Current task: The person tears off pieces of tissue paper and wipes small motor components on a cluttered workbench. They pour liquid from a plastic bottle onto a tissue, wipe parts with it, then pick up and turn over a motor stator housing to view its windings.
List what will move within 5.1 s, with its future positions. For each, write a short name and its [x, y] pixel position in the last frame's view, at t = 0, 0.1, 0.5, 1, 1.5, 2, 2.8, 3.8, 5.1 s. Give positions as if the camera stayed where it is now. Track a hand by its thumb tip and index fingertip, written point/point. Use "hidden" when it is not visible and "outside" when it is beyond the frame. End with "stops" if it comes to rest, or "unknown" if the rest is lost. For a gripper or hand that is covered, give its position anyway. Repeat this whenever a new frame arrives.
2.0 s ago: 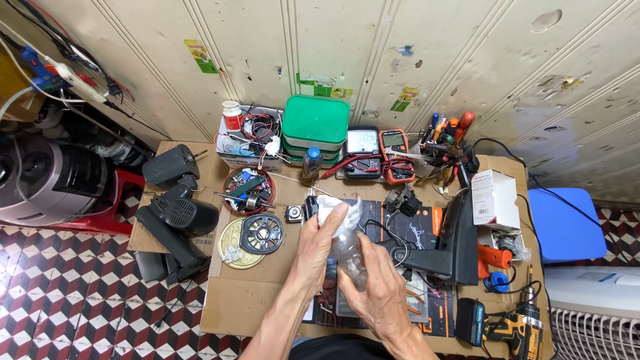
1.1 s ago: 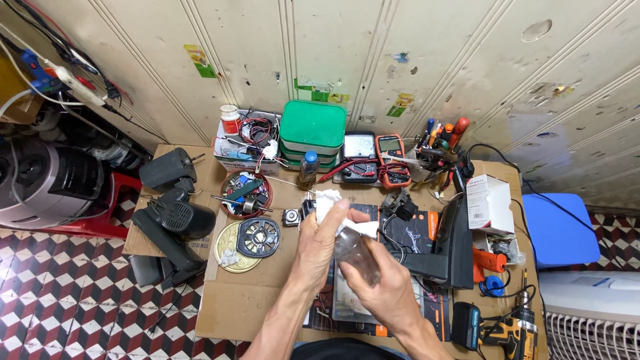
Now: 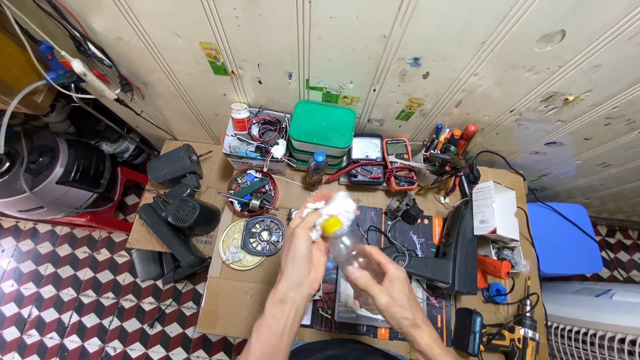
clear plastic bottle with yellow cap: [350, 254] [350, 252] [361, 270] [357, 249] [358, 256] [352, 246] [354, 262] [361, 260] [361, 293]
crumpled white tissue: [336, 210] [337, 211] [351, 217] [353, 214] [344, 211] [327, 205] [322, 206] [343, 251] [329, 208]
left hand: [315, 211]/[324, 192] [325, 211]/[336, 195] [332, 207]/[353, 213] [337, 206]/[356, 211] [328, 210]/[332, 190] [351, 200]/[362, 213] [316, 186]/[342, 207] [406, 260]/[399, 248] [352, 202]/[368, 214]
right hand: [353, 271]/[350, 254] [342, 270]/[343, 255] [354, 263]/[349, 258] [344, 261]/[362, 239] [355, 251]/[348, 252] [335, 265]/[353, 241] [375, 242]/[339, 257] [356, 291]/[368, 238] [360, 313]/[341, 308]

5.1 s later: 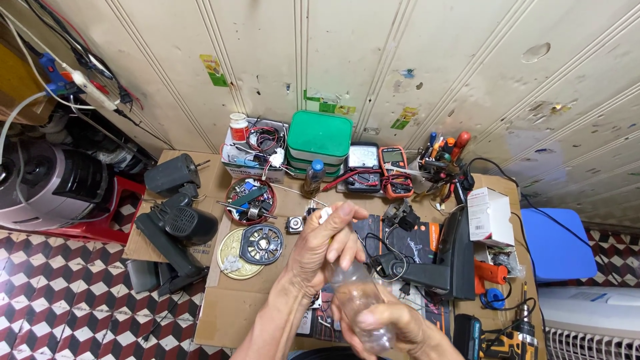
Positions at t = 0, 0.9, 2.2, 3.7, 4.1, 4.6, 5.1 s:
clear plastic bottle with yellow cap: [358, 298] [361, 268] [359, 219] [388, 246] [389, 257] [370, 273] [311, 268]
crumpled white tissue: [326, 215] hidden hidden [349, 226] [355, 275] [340, 294] [286, 285]
left hand: [348, 209]/[364, 220] [376, 236]/[374, 230] [381, 244]/[375, 236] [329, 229]/[350, 216] [357, 256]/[380, 252] [328, 274]/[341, 271] [278, 266]/[282, 258]
right hand: [358, 319]/[339, 314] [353, 288]/[345, 271] [370, 282]/[369, 261] [413, 218]/[426, 220] [393, 238]/[404, 232] [380, 254]/[390, 249] [313, 282]/[318, 247]

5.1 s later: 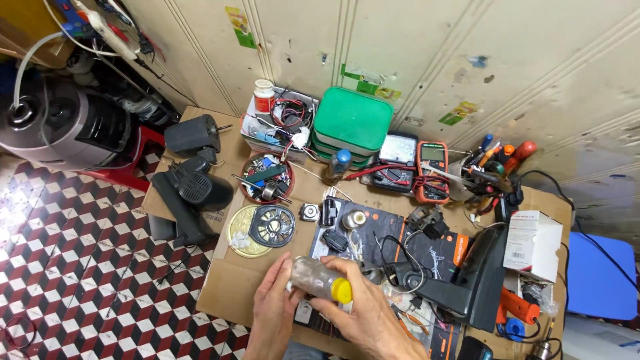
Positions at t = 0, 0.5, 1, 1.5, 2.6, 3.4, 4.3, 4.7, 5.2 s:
clear plastic bottle with yellow cap: [318, 279] [318, 208] [304, 172] [303, 178] stops
crumpled white tissue: [290, 285] [276, 230] [262, 258] [271, 265] [289, 293] [270, 341] [185, 287] [214, 274] [245, 276]
left hand: [284, 264]/[290, 253] [269, 230]/[277, 221] [257, 254]/[264, 249] [267, 257]/[274, 254] [283, 284]/[288, 282] [261, 337]/[269, 331] [185, 295]/[201, 287] [199, 290]/[192, 285] [196, 299]/[210, 275]
right hand: [318, 301]/[330, 262] [316, 218]/[332, 198] [298, 179]/[316, 163] [379, 210]/[380, 206] [388, 220]/[392, 214] [316, 294]/[318, 298] [267, 238]/[265, 235] [234, 276]/[228, 276] [249, 284]/[252, 279]

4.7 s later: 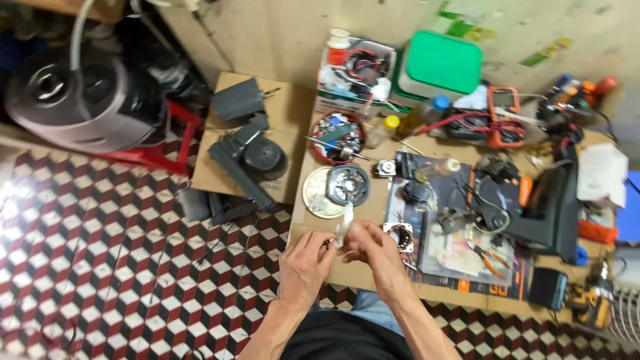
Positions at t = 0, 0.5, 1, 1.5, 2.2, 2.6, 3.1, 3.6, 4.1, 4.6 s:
crumpled white tissue: [344, 226] [374, 226] [339, 245] [339, 263] [321, 201] [377, 169] [397, 135] stops
square motor stator with copper windings: [399, 237] [399, 237] [399, 237] [399, 237] [399, 237] [399, 237] [399, 237] [399, 237] [399, 232] [486, 255]
left hand: [332, 244]/[327, 238] [333, 252]/[350, 226] [324, 267]/[339, 259] [334, 256]/[334, 250] [318, 209]/[317, 197] [371, 174]/[366, 173] [385, 154]/[386, 142] [381, 258]/[376, 219] [392, 250]/[383, 218] [482, 283]/[443, 236]
right hand: [358, 228]/[346, 230] [378, 234]/[377, 229] [346, 250]/[344, 245] [353, 265]/[352, 261] [409, 286]/[419, 282] [424, 286]/[432, 280] [429, 281]/[428, 266] [439, 317]/[440, 301] outside [609, 291]/[592, 279]

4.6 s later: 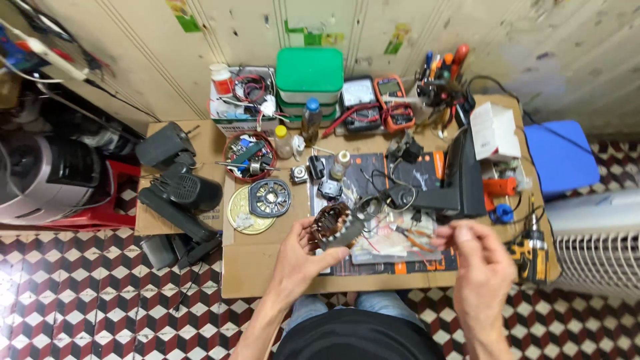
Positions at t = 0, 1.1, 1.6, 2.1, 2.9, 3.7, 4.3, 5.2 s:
square motor stator with copper windings: [337, 226] [402, 217] [387, 214] [387, 210] [395, 220] [364, 218] [313, 242] [328, 246]
left hand: [343, 253]/[321, 220] [405, 253]/[375, 193] [398, 255]/[362, 194] [400, 248]/[358, 188] [403, 259]/[373, 193] [386, 262]/[330, 188] [262, 256]/[310, 201] [285, 249]/[329, 212]
right hand: [460, 231]/[451, 224] [431, 249]/[404, 176] [416, 251]/[387, 181] [414, 243]/[383, 182] [414, 250]/[378, 179] [386, 256]/[361, 191] [379, 261]/[366, 232] [357, 299]/[345, 257]

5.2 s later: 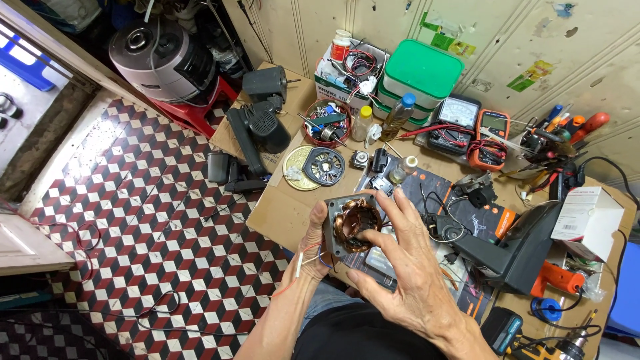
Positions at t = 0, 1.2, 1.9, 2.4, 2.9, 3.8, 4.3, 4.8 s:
square motor stator with copper windings: [353, 224] [350, 219] [345, 210] [344, 213] [352, 221] [347, 219] [348, 213] [341, 212]
left hand: [316, 203]/[369, 199] [317, 196]/[364, 197] [309, 187]/[370, 192] [305, 192]/[363, 195] [316, 197]/[370, 198] [311, 192]/[375, 199] [313, 194]/[365, 195] [331, 204]/[374, 200]
right hand: [353, 277]/[363, 235] [363, 273]/[369, 245] [404, 256]/[429, 213] [398, 259]/[424, 217] [397, 259]/[422, 217] [398, 259]/[423, 215] [395, 258]/[418, 218] [395, 260]/[417, 218]

